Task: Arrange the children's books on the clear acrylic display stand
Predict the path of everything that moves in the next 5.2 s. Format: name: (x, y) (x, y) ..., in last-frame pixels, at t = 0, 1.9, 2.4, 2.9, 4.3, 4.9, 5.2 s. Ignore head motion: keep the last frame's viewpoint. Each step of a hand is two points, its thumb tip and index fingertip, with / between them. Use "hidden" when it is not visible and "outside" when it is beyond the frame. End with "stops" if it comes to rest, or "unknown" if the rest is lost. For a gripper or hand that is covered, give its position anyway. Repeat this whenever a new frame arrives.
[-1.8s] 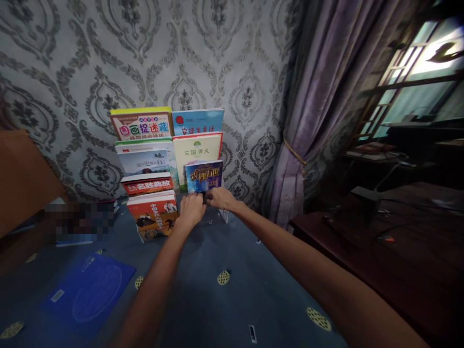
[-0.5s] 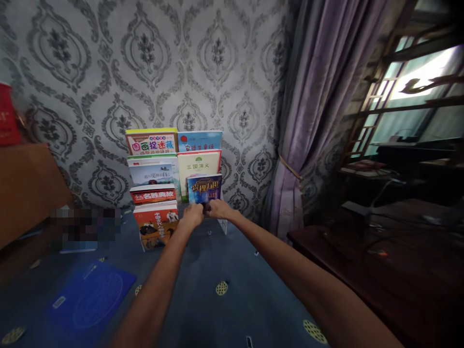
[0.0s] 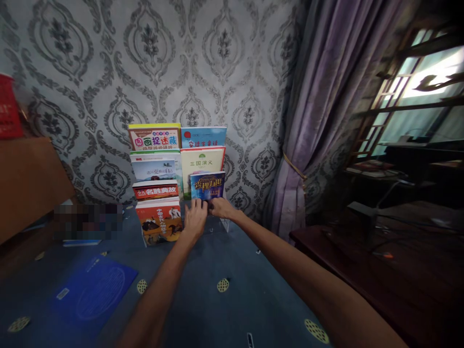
blue notice booklet: (94, 292) hidden (101, 290) (159, 285) (153, 287) stops
left hand: (201, 211)/(205, 206) (119, 320)/(153, 299) (91, 263)/(79, 265) (130, 288)/(136, 281) (151, 325)/(162, 285) (146, 328)/(164, 290) (144, 316)/(162, 292)

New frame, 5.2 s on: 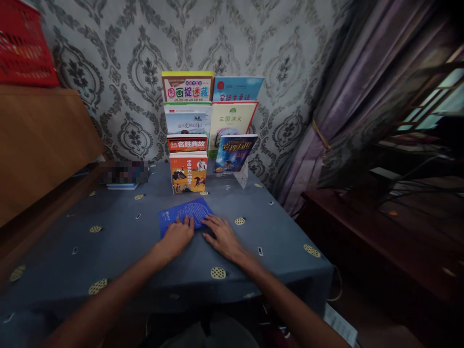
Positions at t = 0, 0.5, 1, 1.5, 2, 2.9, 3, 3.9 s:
blue notice booklet: (186, 217) (193, 225) (199, 231) (200, 229) (205, 207) (231, 187) (231, 185) (238, 178)
left hand: (183, 233)/(193, 222) (189, 195)/(190, 198) (193, 224)/(191, 210) (197, 208)/(192, 212) (190, 195)/(189, 202) (215, 191)/(215, 194) (216, 190)/(215, 194) (223, 183)/(223, 189)
right hand: (205, 233)/(200, 221) (216, 207)/(220, 213) (214, 215)/(221, 220) (217, 208)/(218, 212) (216, 213)/(212, 216) (245, 190)/(241, 193) (247, 189)/(243, 193) (253, 179)/(248, 182)

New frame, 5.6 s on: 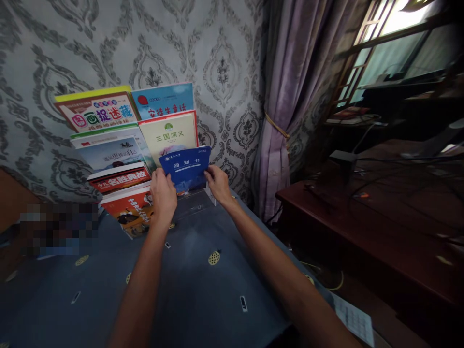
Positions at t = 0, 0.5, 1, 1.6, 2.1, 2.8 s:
left hand: (166, 175)/(169, 173) (168, 179)/(167, 176) (169, 183)/(164, 173) stops

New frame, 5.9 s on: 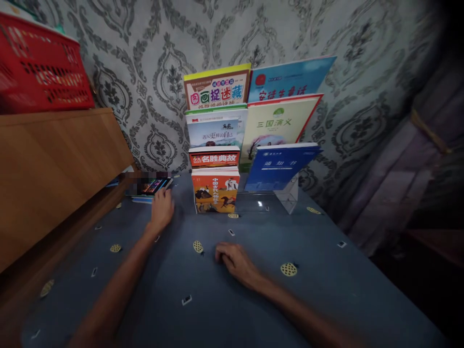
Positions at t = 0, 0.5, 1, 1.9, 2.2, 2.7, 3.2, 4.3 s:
book with Earth globe cover: (151, 187) (149, 188) (149, 196) (181, 259) (188, 263) (193, 265) (189, 262) (188, 261)
left hand: (173, 199)/(172, 191) (164, 197)/(157, 187) (154, 206)/(156, 200) (207, 274)/(205, 272) (214, 272)/(218, 259) (183, 246)/(183, 231) (183, 245)/(184, 230) (181, 244)/(188, 234)
right hand: (226, 257)/(218, 264) (226, 257)/(218, 264) (226, 257)/(219, 265) (228, 248)/(217, 250) (219, 252)/(208, 239) (218, 250)/(213, 240) (260, 210)/(261, 202) (196, 252)/(203, 231)

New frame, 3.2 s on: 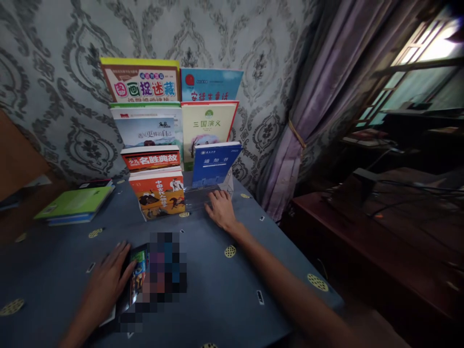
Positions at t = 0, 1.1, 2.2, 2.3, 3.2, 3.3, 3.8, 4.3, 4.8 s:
book with Earth globe cover: (139, 278) (130, 282) (133, 285) (132, 288) (131, 299) (129, 294) (133, 288) (170, 285) (173, 280)
left hand: (130, 261)/(131, 244) (126, 261)/(135, 247) (113, 298)/(101, 274) (113, 300)/(101, 275) (147, 312)/(149, 288) (143, 310)/(146, 291) (104, 279)/(100, 304) (142, 268)/(142, 280) (149, 269)/(143, 243)
right hand: (206, 203)/(207, 196) (145, 264)/(153, 238) (149, 265)/(161, 238) (151, 267)/(163, 239) (166, 315)/(166, 277) (168, 311)/(167, 277) (175, 269)/(179, 268) (184, 257)/(181, 253) (154, 272)/(140, 262)

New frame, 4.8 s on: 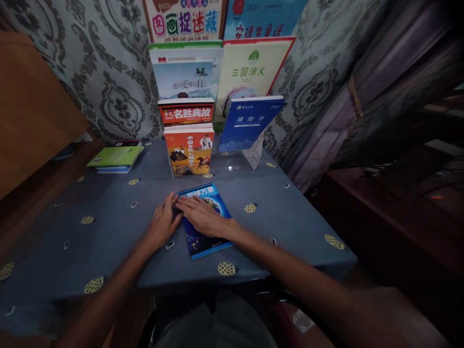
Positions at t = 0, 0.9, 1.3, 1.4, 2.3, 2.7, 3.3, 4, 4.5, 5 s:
book with Earth globe cover: (204, 218) (206, 219) (206, 219) (205, 219) (206, 220) (205, 217) (212, 205) (209, 204) (209, 204) (209, 196)
left hand: (180, 212)/(176, 192) (182, 212)/(182, 198) (194, 226)/(190, 205) (202, 239)/(197, 211) (198, 226)/(187, 204) (189, 205)/(186, 203) (191, 197)/(192, 196) (190, 194)/(194, 193) (184, 188)/(188, 188) (182, 169)/(190, 176)
right hand: (186, 214)/(174, 206) (218, 218)/(213, 201) (225, 245)/(220, 219) (224, 245)/(219, 219) (225, 248)/(223, 225) (217, 236)/(217, 215) (228, 196)/(220, 195) (226, 194)/(215, 197) (227, 191)/(219, 194) (230, 167)/(215, 175)

